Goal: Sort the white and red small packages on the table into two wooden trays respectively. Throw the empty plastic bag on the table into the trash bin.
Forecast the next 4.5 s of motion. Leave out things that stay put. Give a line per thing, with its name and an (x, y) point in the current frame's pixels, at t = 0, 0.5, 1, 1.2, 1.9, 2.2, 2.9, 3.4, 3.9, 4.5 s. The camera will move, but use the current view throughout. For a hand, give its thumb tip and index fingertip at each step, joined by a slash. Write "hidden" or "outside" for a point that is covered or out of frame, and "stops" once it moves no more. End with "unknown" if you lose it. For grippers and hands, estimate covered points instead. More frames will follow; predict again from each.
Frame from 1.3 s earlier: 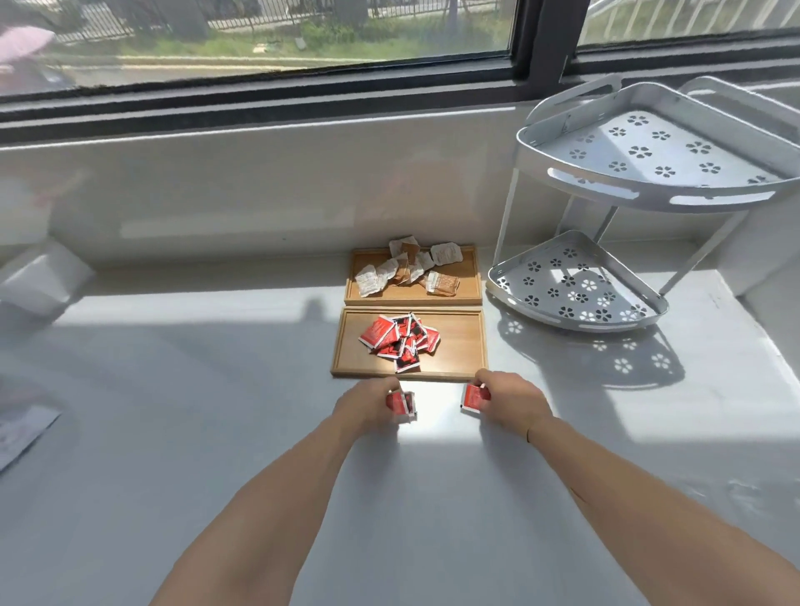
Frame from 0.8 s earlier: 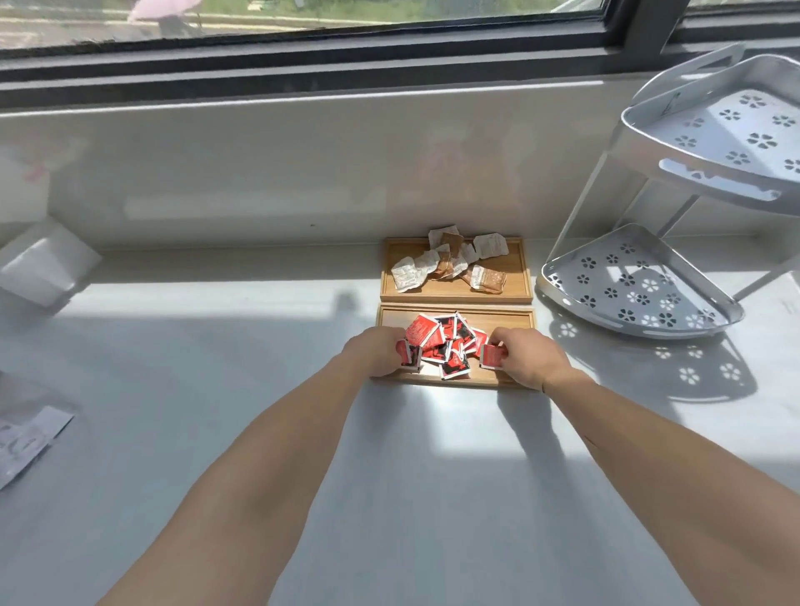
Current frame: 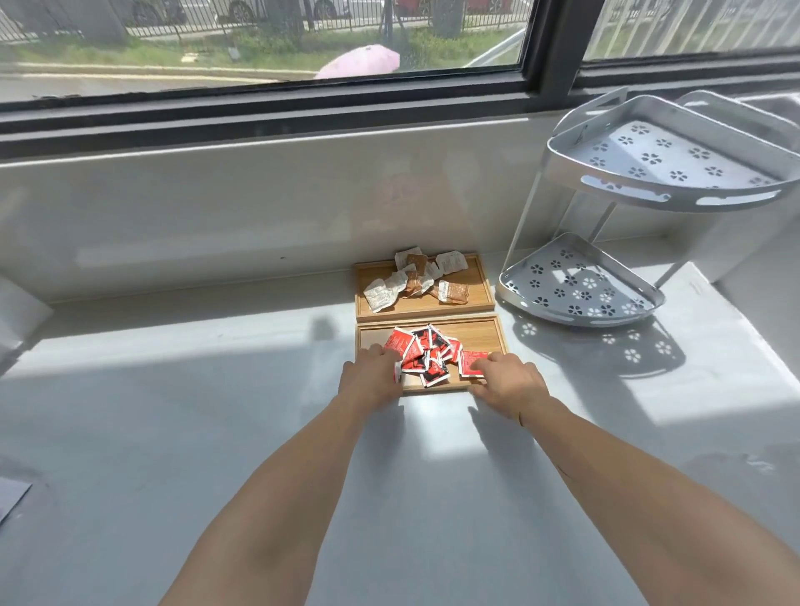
small stack of red packets: (395, 371) (377, 367) (377, 367) (377, 367) (377, 367) (377, 367) hidden hidden hidden hidden
clear plastic bag: hidden (746, 530) (746, 530) (746, 530) (746, 530) (741, 552) outside outside outside outside
left hand: (401, 381)/(398, 355) (512, 463)/(497, 440) (690, 551)/(661, 520) (752, 557)/(713, 522) (749, 505)/(771, 488) (741, 495)/(766, 483) (796, 544)/outside outside outside outside
right hand: (472, 382)/(474, 365) (578, 456)/(574, 439) outside outside outside outside outside outside outside outside

